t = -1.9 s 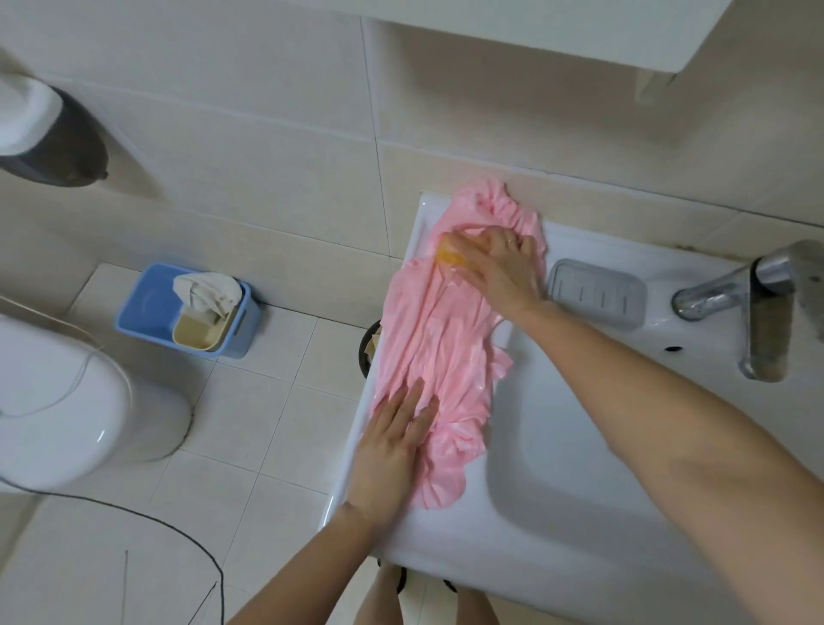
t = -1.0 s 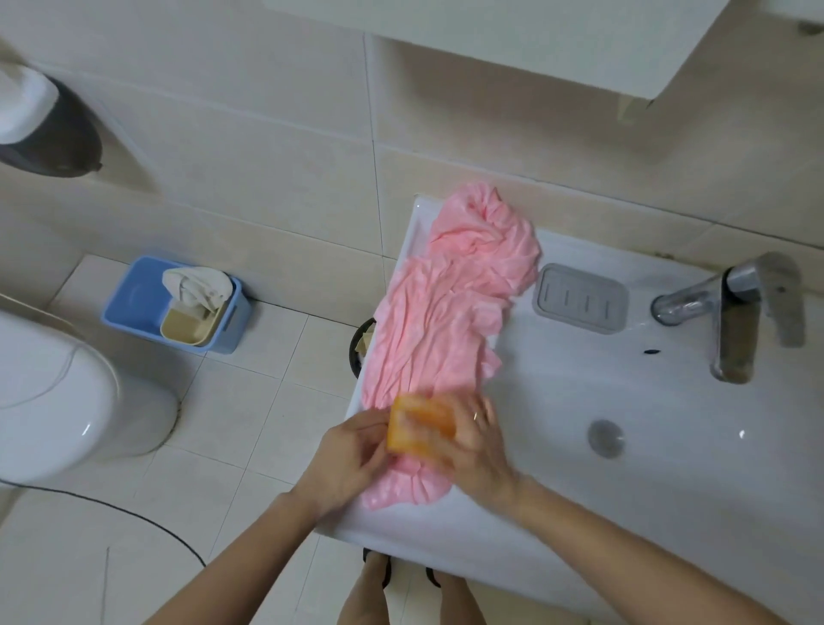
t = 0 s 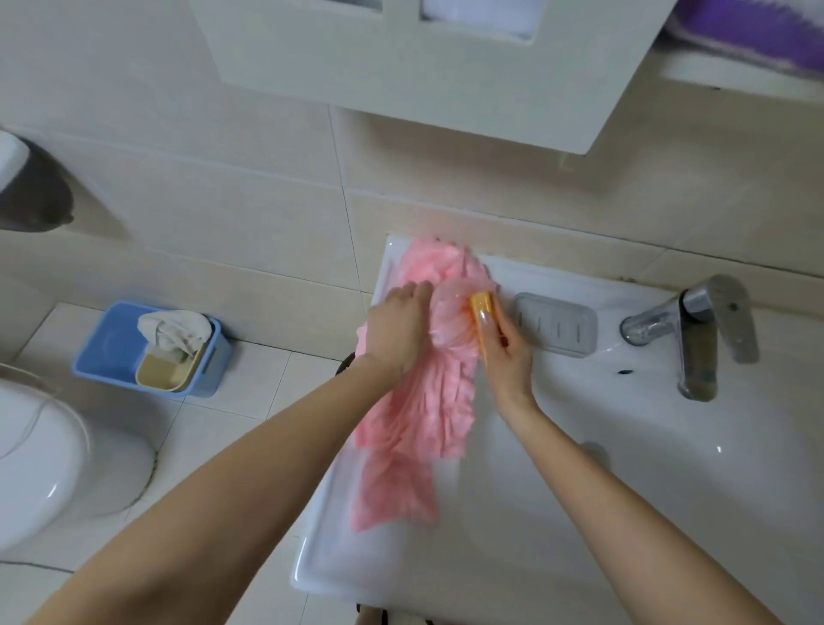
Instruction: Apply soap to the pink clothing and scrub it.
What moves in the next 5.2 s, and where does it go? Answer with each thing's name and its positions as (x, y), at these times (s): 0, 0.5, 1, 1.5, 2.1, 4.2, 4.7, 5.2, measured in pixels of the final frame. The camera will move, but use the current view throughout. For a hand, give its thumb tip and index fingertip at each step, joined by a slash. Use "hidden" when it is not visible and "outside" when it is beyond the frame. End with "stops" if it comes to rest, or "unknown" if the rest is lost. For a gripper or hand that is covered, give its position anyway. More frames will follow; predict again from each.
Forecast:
pink garment: (425, 380) (408, 356) (399, 382) (401, 388) (414, 374) hidden (413, 390) (429, 369)
orange soap bar: (484, 320) (513, 337) (418, 340) (399, 303) (540, 316) (553, 320) stops
left hand: (413, 322)/(419, 294) (394, 437)/(391, 389) (405, 458)/(408, 399) (402, 458)/(425, 424) (428, 450)/(411, 391) unknown
right hand: (480, 316)/(484, 298) (512, 325)/(517, 310) (410, 357)/(403, 327) (394, 321)/(385, 293) (546, 339)/(536, 301) unknown

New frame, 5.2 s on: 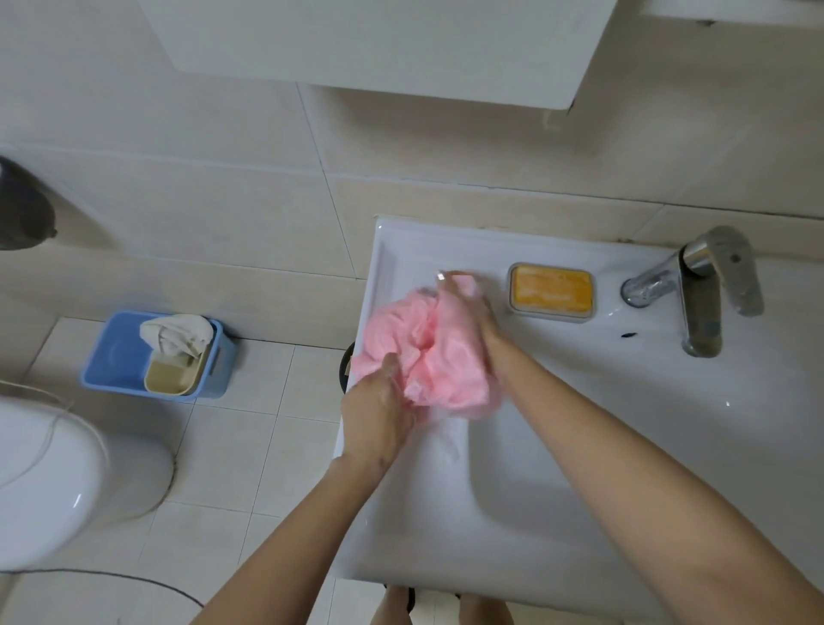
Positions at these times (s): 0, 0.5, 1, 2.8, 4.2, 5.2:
pink garment: (429, 350) (448, 395) (407, 414) (432, 393) (438, 399) (429, 415)
left hand: (408, 398)/(390, 358) (440, 461)/(444, 428) (403, 442)/(396, 422) (423, 420)/(411, 417) (414, 429)/(411, 424) (442, 440)/(403, 389)
right hand: (425, 293)/(432, 295) (415, 355)/(446, 328) (390, 365)/(395, 349) (417, 341)/(421, 327) (430, 322)/(427, 334) (383, 347)/(407, 317)

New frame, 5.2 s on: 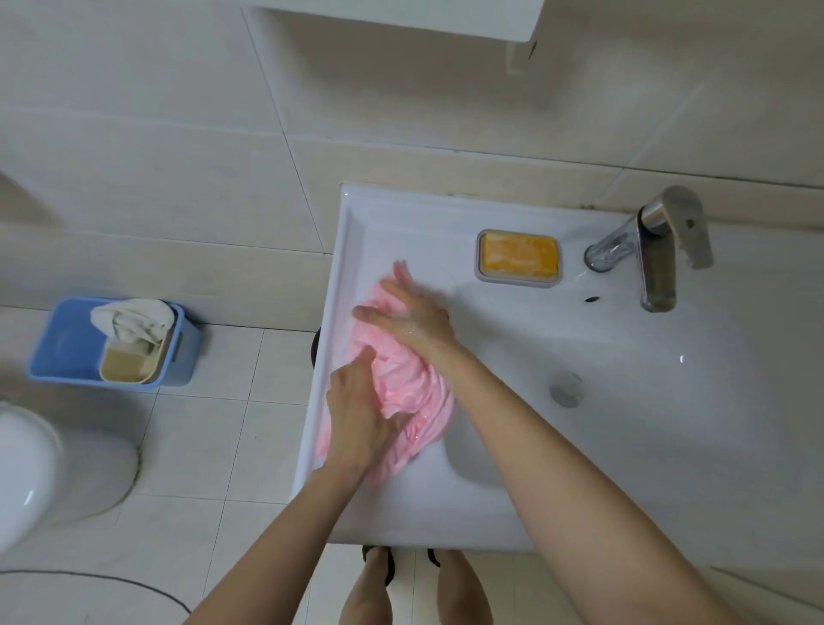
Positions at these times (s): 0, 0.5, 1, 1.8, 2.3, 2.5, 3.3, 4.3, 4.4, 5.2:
pink garment: (402, 380) (385, 396) (390, 399) (404, 389) (406, 384) (410, 368) (403, 364) (409, 352) (409, 350) (387, 369)
left hand: (415, 403)/(375, 356) (363, 406)/(358, 375) (390, 379)/(376, 336) (376, 377)/(389, 353) (398, 373)/(408, 357) (416, 404)/(396, 377) (406, 382)/(386, 346) (418, 374)/(374, 340) (396, 397)/(381, 359) (406, 404)/(374, 365)
right hand: (353, 312)/(377, 284) (382, 367)/(376, 338) (394, 356)/(389, 346) (382, 375)/(383, 366) (393, 335)/(396, 330) (402, 285)/(412, 287) (383, 266)/(394, 261) (413, 302)/(407, 293) (410, 301)/(423, 282) (386, 334)/(387, 323)

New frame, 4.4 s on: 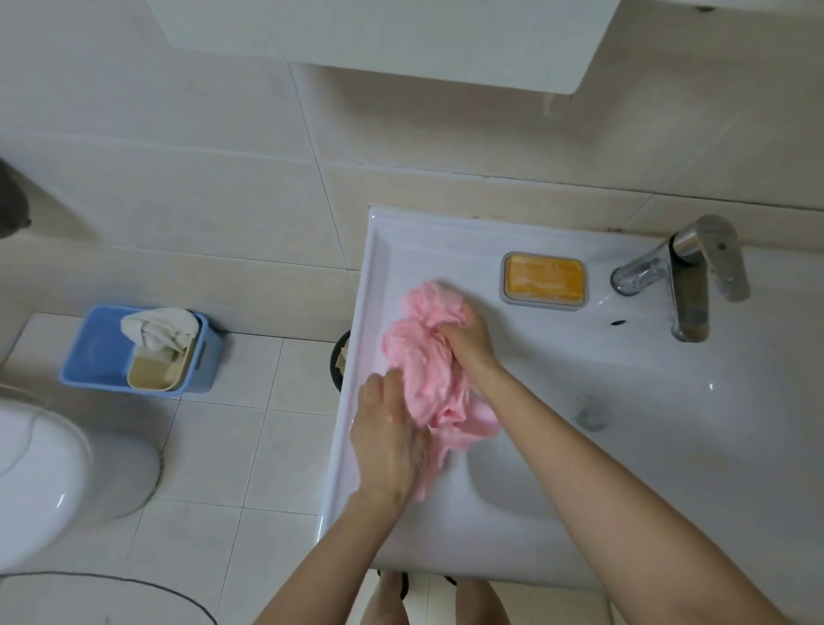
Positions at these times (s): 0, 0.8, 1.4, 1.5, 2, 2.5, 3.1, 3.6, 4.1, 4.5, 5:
pink garment: (434, 374) (411, 391) (416, 380) (417, 393) (417, 391) (422, 397) (416, 365) (403, 379) (404, 410) (404, 410) (428, 397)
left hand: (423, 423)/(408, 384) (429, 427)/(398, 386) (387, 371)/(375, 378) (392, 353)/(413, 350) (420, 392)/(407, 379) (418, 392)/(423, 376) (400, 415)/(374, 361) (432, 424)/(404, 396) (392, 405)/(376, 378) (383, 398)/(384, 381) (433, 356)/(364, 323)
right hand: (435, 324)/(447, 304) (411, 357)/(412, 346) (401, 313)/(409, 324) (401, 368)/(400, 367) (406, 365)/(403, 364) (417, 355)/(413, 352) (419, 289)/(425, 303) (392, 348)/(402, 325) (398, 349)/(404, 338) (394, 342)/(399, 346) (475, 370)/(477, 378)

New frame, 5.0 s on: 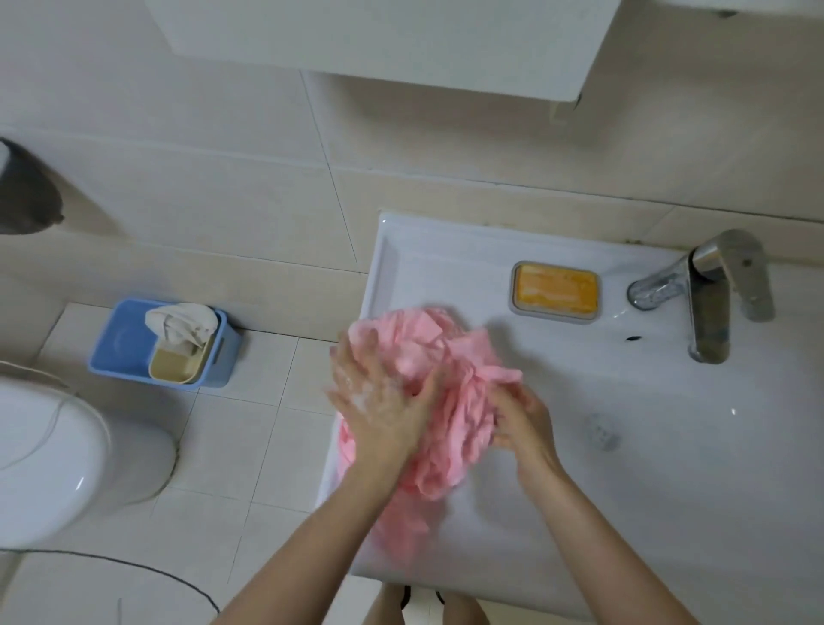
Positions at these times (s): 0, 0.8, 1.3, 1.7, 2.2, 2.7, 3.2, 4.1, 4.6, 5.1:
pink garment: (427, 406) (403, 453) (407, 437) (405, 440) (413, 435) (416, 421) (415, 421) (430, 409) stops
left hand: (432, 365)/(366, 327) (404, 460)/(386, 417) (405, 430)/(368, 397) (396, 474)/(363, 415) (378, 459)/(367, 418) (382, 449)/(370, 409) (378, 417)/(370, 405) (438, 378)/(436, 341) unknown
right hand: (477, 381)/(480, 389) (409, 427)/(401, 406) (408, 383)/(404, 366) (400, 406)/(392, 390) (415, 349)/(413, 344) (439, 349)/(417, 327) (424, 331)/(414, 335) (413, 350)/(420, 319) unknown

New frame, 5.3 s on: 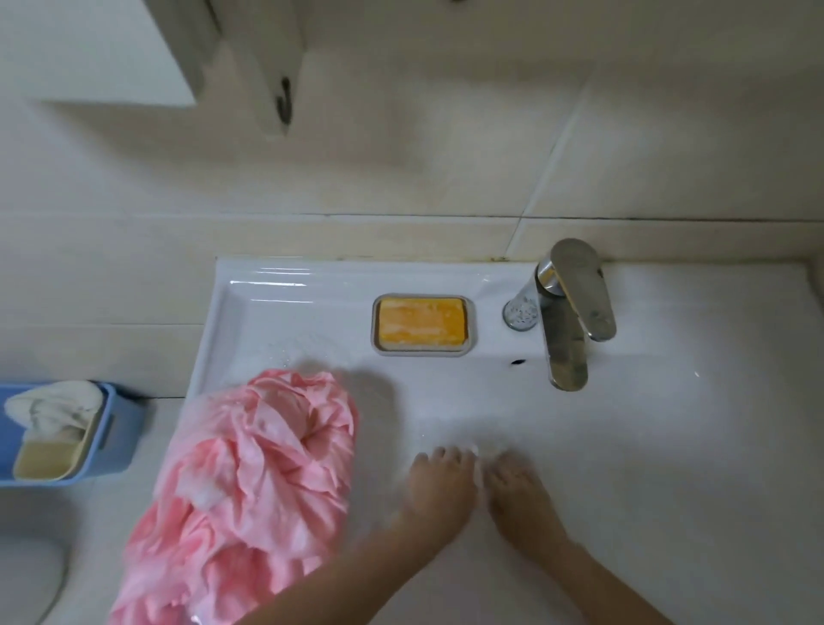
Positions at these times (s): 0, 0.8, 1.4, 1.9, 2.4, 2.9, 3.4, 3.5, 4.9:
pink garment: (247, 496) (211, 552) (241, 526) (251, 498) (233, 480) (245, 491) (252, 495) (244, 506) (222, 483)
left hand: (472, 523)/(462, 496) (230, 499)/(218, 473) (253, 520)/(219, 478) (261, 520)/(224, 466) (224, 537)/(175, 459) (279, 563)/(231, 450) (249, 507)/(209, 440) (262, 517)/(226, 462) (234, 531)/(175, 423)
right hand: (505, 501)/(490, 467) (218, 502)/(227, 468) (234, 419)/(236, 421) (264, 375)/(270, 373) (244, 326)/(268, 333) (291, 474)/(266, 397) (266, 367)/(298, 342) (222, 397)/(254, 347) (235, 356)/(242, 374)

